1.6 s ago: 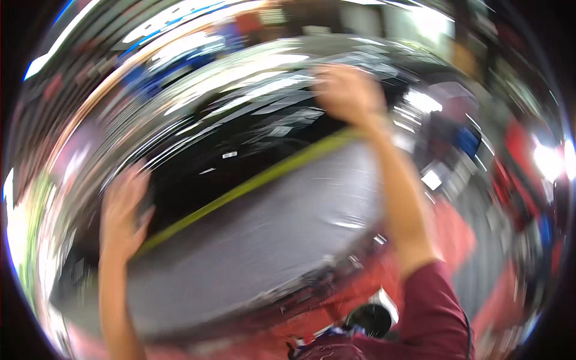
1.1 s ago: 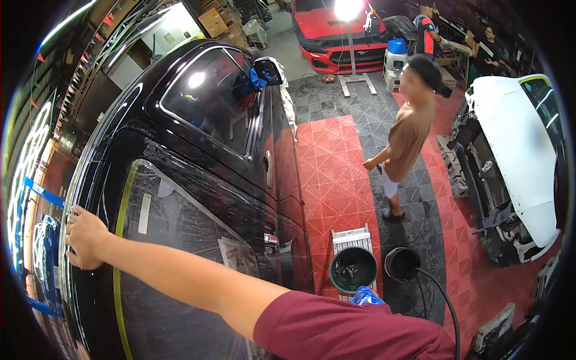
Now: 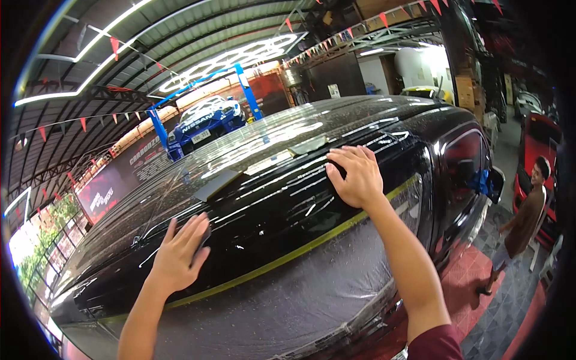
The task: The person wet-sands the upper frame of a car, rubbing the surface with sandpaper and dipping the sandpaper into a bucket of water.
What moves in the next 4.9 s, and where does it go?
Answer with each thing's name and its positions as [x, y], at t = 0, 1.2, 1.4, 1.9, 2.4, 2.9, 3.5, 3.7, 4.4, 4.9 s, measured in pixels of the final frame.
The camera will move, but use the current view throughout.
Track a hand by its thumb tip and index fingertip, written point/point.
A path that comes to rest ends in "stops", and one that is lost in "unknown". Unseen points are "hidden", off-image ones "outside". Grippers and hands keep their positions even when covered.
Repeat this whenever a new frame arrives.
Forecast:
dark gray sandpaper piece: [200, 238] [275, 195] [214, 225] [211, 222] [200, 225] [198, 230] [212, 229] [140, 264] [193, 239] [169, 248]
left hand: [213, 246]/[212, 215] [281, 204]/[275, 179] [223, 235]/[222, 205] [225, 218]/[231, 196] [209, 223]/[214, 203] [202, 229]/[210, 207] [211, 238]/[210, 212] [152, 268]/[149, 246] [189, 248]/[178, 232] [166, 254]/[161, 239]
right hand: [328, 164]/[331, 153] [327, 166]/[328, 154] [329, 168]/[332, 157] [319, 168]/[324, 157] [317, 166]/[322, 156] [318, 167]/[323, 157] [334, 160]/[333, 150] [342, 160]/[341, 151] [347, 150]/[344, 141] [348, 153]/[345, 144]

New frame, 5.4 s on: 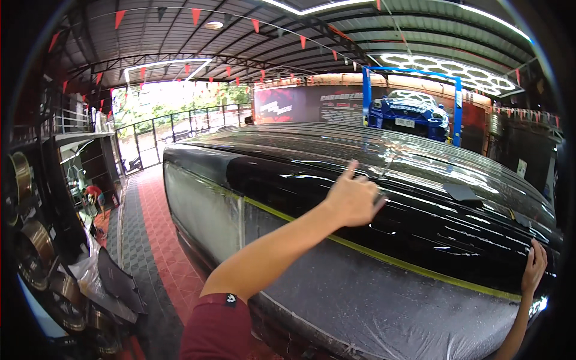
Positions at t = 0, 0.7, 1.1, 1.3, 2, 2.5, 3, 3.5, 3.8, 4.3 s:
dark gray sandpaper piece: [375, 199] [369, 197] [370, 206] [470, 229] [493, 238] [518, 248] [526, 250] [530, 253] [535, 251] [540, 253]
left hand: [373, 197]/[359, 190] [372, 203]/[379, 191] [387, 212]/[398, 198] [464, 238]/[476, 221] [492, 245]/[499, 226] [518, 253]/[522, 234] [528, 260]/[531, 239] [535, 261]/[539, 243] [541, 258]/[544, 240] [541, 258]/[544, 243]
right hand: [534, 248]/[535, 239] [533, 252]/[534, 244] [529, 253]/[532, 245] [527, 246]/[529, 237] [534, 281]/[537, 268] outside outside outside stops

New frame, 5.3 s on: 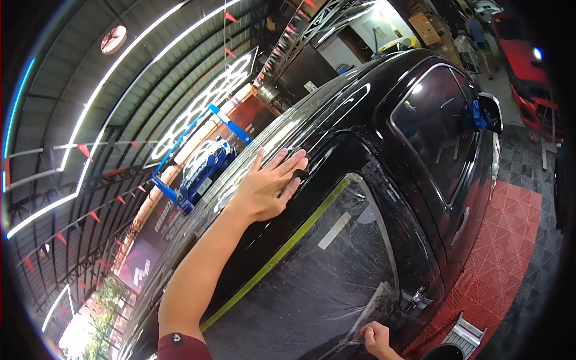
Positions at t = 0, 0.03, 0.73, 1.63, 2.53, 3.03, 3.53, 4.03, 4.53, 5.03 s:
dark gray sandpaper piece: [295, 176] [290, 182] [245, 237] [214, 346] [217, 276] [270, 189] [287, 168] [297, 166] [242, 239] [294, 160]
left hand: [292, 182]/[300, 162] [287, 187]/[296, 166] [240, 251]/[251, 228] [195, 349]/[218, 347] [152, 303]/[158, 309] stops
right hand: [368, 326]/[363, 330] [367, 327]/[362, 331] [362, 338]/[358, 342] outside/[231, 357] [220, 281]/[216, 254] [258, 203]/[279, 176] [284, 184]/[298, 156] [288, 174]/[307, 150] [247, 239]/[247, 218] [281, 171]/[296, 155]

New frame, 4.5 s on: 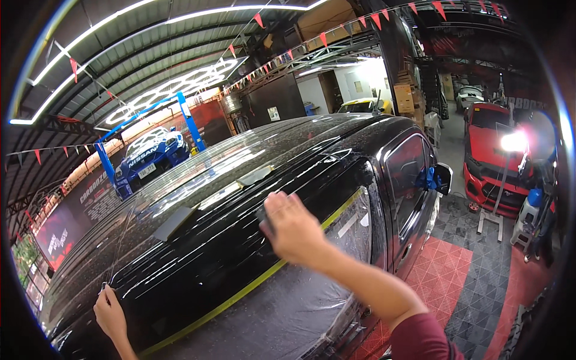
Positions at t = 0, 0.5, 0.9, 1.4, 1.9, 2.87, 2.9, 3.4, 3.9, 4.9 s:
dark gray sandpaper piece: [268, 217] [328, 163] [334, 172] [328, 158] [278, 192] [230, 230] [244, 222] [218, 238] [151, 297] [156, 306]
left hand: [105, 283]/[112, 291] [108, 280]/[115, 290] [107, 283]/[114, 293] [107, 284]/[112, 291] [110, 279]/[117, 291] [109, 285]/[116, 295] [109, 284]/[116, 293] [108, 281]/[118, 289] [66, 297]/[77, 302] [69, 301]/[82, 312]
right hand: [277, 217]/[280, 197] [317, 168]/[327, 160] [326, 171]/[334, 159] [322, 159]/[328, 154] [271, 199]/[276, 185] [230, 240]/[225, 222] [233, 238]/[226, 220] [214, 255]/[199, 233] [165, 308]/[135, 289] [175, 314]/[135, 303]

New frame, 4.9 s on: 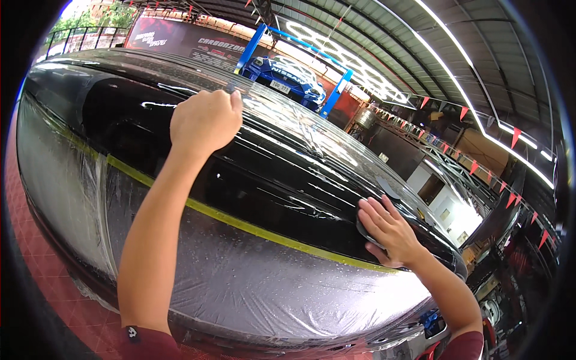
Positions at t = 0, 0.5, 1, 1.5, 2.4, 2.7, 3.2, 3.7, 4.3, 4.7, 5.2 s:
dark gray sandpaper piece: [367, 227] [344, 210] [372, 215] [380, 214] [354, 222] [409, 253] [349, 220] [340, 198] [351, 199] [304, 179] [195, 146]
left hand: [236, 90]/[218, 114] [241, 84]/[225, 112] [243, 84]/[225, 112] [237, 85]/[220, 113] [195, 78]/[185, 104] [202, 75]/[188, 101] [214, 82]/[202, 106] [226, 86]/[212, 109] [168, 43]/[171, 69] [146, 68]/[138, 82] [143, 61]/[138, 81]
right hand: [359, 243]/[350, 205] [341, 231]/[328, 184] [365, 235]/[362, 194] [368, 222]/[369, 189] [353, 237]/[360, 203] [401, 260]/[407, 235] [353, 232]/[352, 196] [340, 216]/[339, 180] [343, 209]/[343, 177] [298, 200]/[293, 158] [197, 169]/[186, 124]

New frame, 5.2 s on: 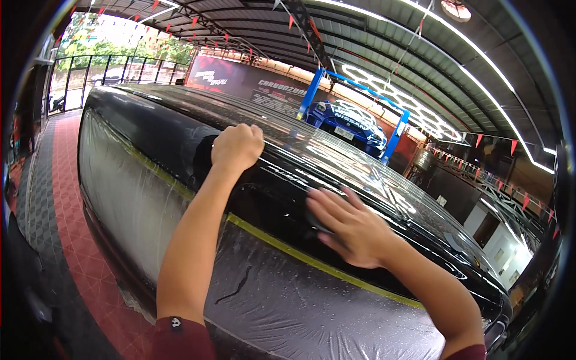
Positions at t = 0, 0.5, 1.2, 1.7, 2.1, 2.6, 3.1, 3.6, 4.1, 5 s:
dark gray sandpaper piece: [320, 217] [311, 210] [296, 212] [314, 209] [409, 247] [358, 216] [305, 198] [249, 150] [266, 180] outside
left hand: [251, 123]/[243, 139] [257, 124]/[249, 141] [252, 122]/[244, 136] [249, 122]/[243, 137] [251, 127]/[240, 139] [240, 108]/[255, 123] [105, 291]/[114, 281] [149, 353]/[152, 351] [125, 332]/[125, 325] outside
right hand: [320, 236]/[312, 197] [307, 225]/[296, 190] [303, 229]/[298, 190] [325, 230]/[325, 193] [401, 255]/[402, 229] [351, 225]/[350, 199] [299, 211]/[291, 175] [242, 167]/[243, 144] [273, 191]/[278, 178] outside

